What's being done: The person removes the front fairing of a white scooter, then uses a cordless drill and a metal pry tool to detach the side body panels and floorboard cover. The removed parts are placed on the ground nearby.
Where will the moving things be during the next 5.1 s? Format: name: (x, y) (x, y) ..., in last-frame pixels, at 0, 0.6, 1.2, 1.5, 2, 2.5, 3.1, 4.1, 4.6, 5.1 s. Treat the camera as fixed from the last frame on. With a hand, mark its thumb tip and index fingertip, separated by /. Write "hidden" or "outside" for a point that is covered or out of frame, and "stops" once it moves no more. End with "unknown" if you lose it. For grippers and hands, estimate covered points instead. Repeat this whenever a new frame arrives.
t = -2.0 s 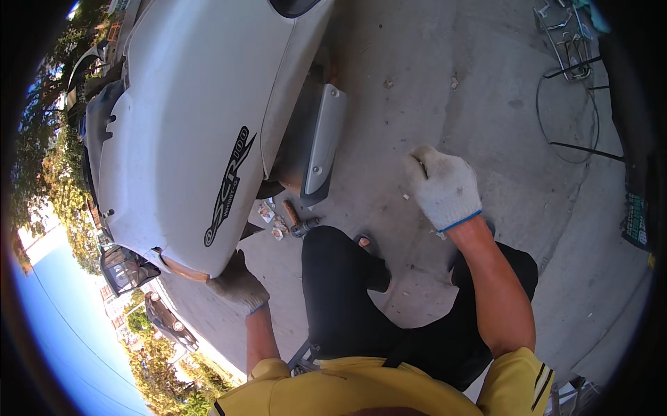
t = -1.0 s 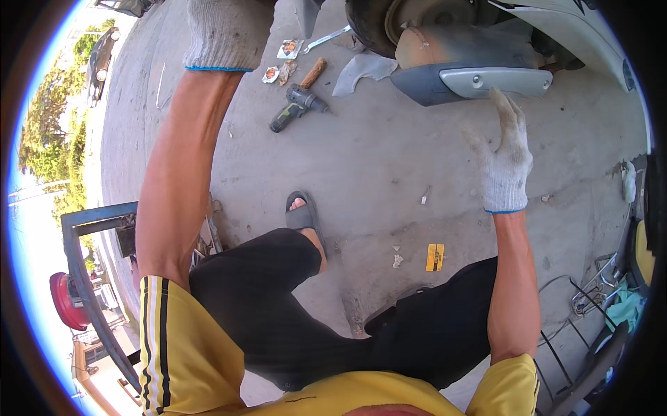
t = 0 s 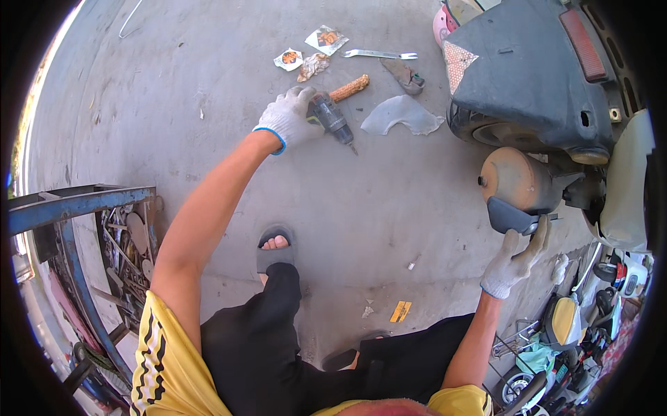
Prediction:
cordless drill: (327, 114) (333, 123) (330, 144) (329, 179) (326, 187) (326, 187) (326, 187) (326, 187) (317, 180) (320, 172)
metal pry tool: (380, 54) (387, 56) (465, 30) (436, 36) (381, 53) (366, 168) (383, 243) (403, 213) (365, 197) (329, 184)
pink helmet holding screws: (454, 21) (454, 21) (467, 37) (468, 48) (382, 35) (384, 130) (421, 210) (444, 189) (449, 185) (449, 185)
orange corn cob: (349, 88) (349, 88) (349, 88) (349, 88) (346, 118) (442, 197) (574, 238) hidden hidden hidden
left hand: (318, 128)/(312, 95) (373, 57)/(374, 54) (449, 37)/(448, 30) (453, 39)/(454, 23) (361, 62)/(360, 57) (331, 167)/(335, 160) (359, 223)/(374, 224) (386, 193)/(407, 188) (295, 202)/(320, 195) (312, 173)/(331, 170)
right hand: (517, 231)/(545, 216) (334, 206)/(356, 182) (326, 163)/(348, 142) (325, 199)/(351, 183) (355, 123)/(357, 109) (438, 202)/(440, 200) (508, 270)/(526, 258) (447, 400)/(445, 400) (454, 404)/(453, 405) (444, 383)/(449, 380)

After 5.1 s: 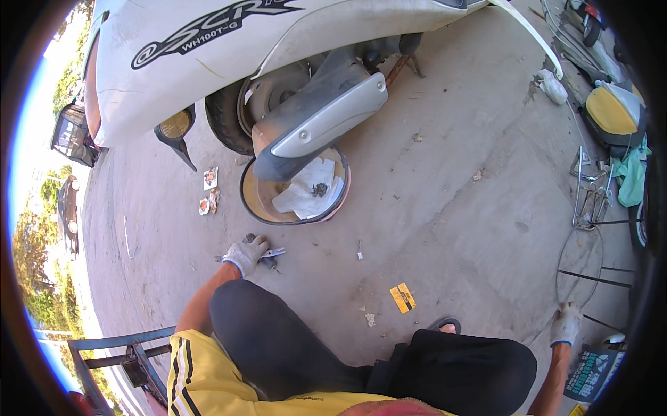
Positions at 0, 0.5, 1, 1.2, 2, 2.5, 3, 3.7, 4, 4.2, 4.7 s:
cordless drill: (261, 253) (306, 261) (393, 229) (424, 223) (548, 214) (557, 176) (530, 84) (486, 94) stops
metal pry tool: (261, 255) (314, 247) (384, 217) (370, 221) (490, 197) (431, 125) (440, 138) (430, 138) (425, 140) (422, 139) (426, 135)
long white fairing panel: (526, 29) (526, 29) (526, 29) (526, 29) (526, 29) (526, 29) (526, 29) (526, 29) (526, 29) (489, 3) outside
left hand: (256, 257)/(267, 246) (306, 271)/(300, 249) (400, 239)/(390, 231) (388, 220)/(383, 215) (500, 203)/(493, 200) (426, 132)/(425, 124) (431, 142)/(430, 135) (427, 145)/(423, 134) (420, 143)/(418, 135) (414, 142)/(412, 135) (425, 140)/(420, 130)
right hand: (559, 315)/(563, 306) (397, 302)/(402, 276) (400, 270)/(415, 234) (427, 258)/(444, 224) (531, 214)/(536, 209) (544, 190)/(544, 178) (533, 95)/(527, 84) (502, 94)/(498, 86) (522, 45)/(525, 15) (522, 45)/(518, 22) (538, 51)/(529, 33)

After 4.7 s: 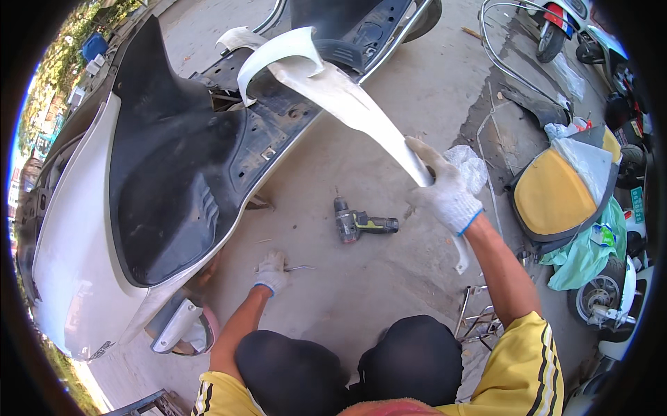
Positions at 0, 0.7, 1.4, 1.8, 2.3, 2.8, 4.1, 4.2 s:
metal pry tool: (289, 268) (301, 267) (305, 268) (299, 270) (298, 270) (298, 270) (292, 270) (290, 271)
long white fairing panel: (339, 96) (376, 97) (534, 81) (617, 88) (610, 98) (574, 109) (507, 121) (507, 121)
right hand: (413, 192)/(413, 143) (455, 273)/(475, 207) unknown

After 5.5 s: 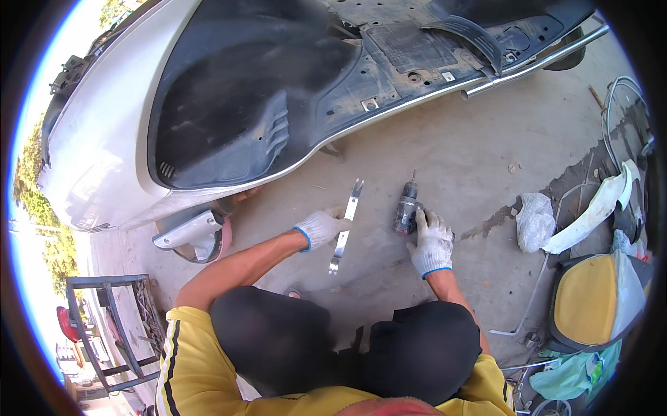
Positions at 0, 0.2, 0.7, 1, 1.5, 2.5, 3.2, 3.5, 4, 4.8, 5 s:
metal pry tool: (346, 226) (353, 234) (382, 207) (361, 214) (360, 207) stops
small metal screw: hidden hidden hidden hidden hidden hidden hidden (511, 61) (543, 82) (550, 106) (537, 101)
left hand: (351, 225)/(348, 227) (356, 233)/(355, 234) (382, 208)/(375, 206) (364, 212)/(358, 210) (362, 205)/(354, 203) stops
right hand: (413, 241)/(420, 211) (414, 241)/(422, 213) (417, 236)/(422, 207) (425, 235)/(429, 211) (428, 232)/(429, 207) (515, 125)/(518, 108) (525, 70)/(519, 62) (514, 65)/(516, 63) (546, 82)/(541, 75) (548, 114)/(557, 99) (538, 111)/(542, 96)

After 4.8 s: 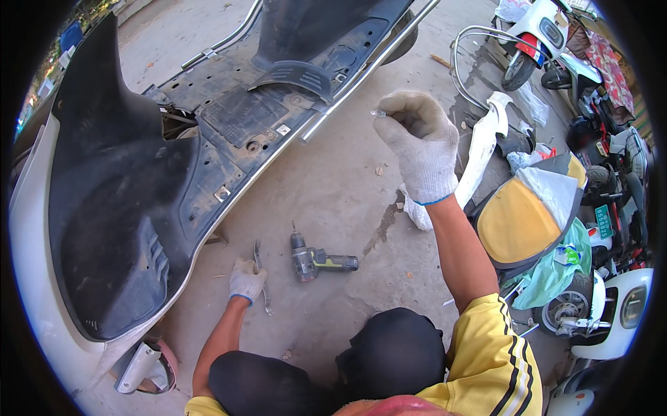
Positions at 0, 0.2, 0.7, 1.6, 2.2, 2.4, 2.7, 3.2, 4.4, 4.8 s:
metal pry tool: (261, 276) (259, 277) (261, 278) (262, 275) (311, 271) (317, 266) (358, 211) (339, 175) (266, 118) (244, 77)
small metal screw: (378, 113) (365, 115) hidden hidden hidden hidden hidden hidden hidden hidden
curved black vented cover: (297, 75) (297, 75) (293, 76) (249, 79) stops
left hand: (260, 272)/(253, 275) (259, 273)/(252, 277) (261, 272)/(254, 275) (263, 270)/(256, 274) (311, 276)/(308, 277) (307, 277)/(303, 275) (267, 274)/(262, 259) (201, 254)/(195, 235) (179, 231)/(170, 229) (180, 227)/(171, 228)
right hand: (379, 122)/(383, 104) (369, 124)/(369, 108) (305, 108)/(335, 82) (340, 225)/(339, 212) (321, 289)/(318, 280) (334, 283)/(330, 267) (371, 235)/(366, 211) (372, 186)/(351, 164) (293, 136)/(285, 136) (248, 71)/(224, 90)

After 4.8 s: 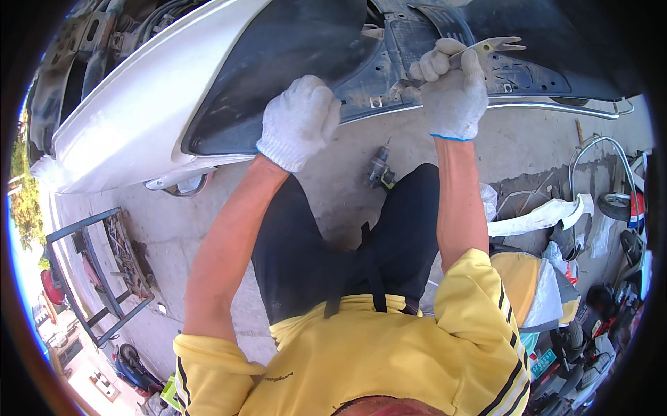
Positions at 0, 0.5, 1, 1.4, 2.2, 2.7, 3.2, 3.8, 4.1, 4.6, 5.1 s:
metal pry tool: (464, 55) (427, 54) (436, 49) (428, 50) (417, 57) (413, 70) (415, 78) (428, 86) (428, 94) (422, 111) (421, 108)
right hand: (469, 53)/(443, 48) (445, 41)/(409, 46) (474, 40)/(426, 58) (458, 36)/(414, 56) (440, 41)/(410, 52) (419, 46)/(428, 22) (423, 61)/(421, 55) (447, 97)/(451, 98) (438, 96)/(456, 90) (441, 118)/(442, 109) (475, 76)/(462, 104)

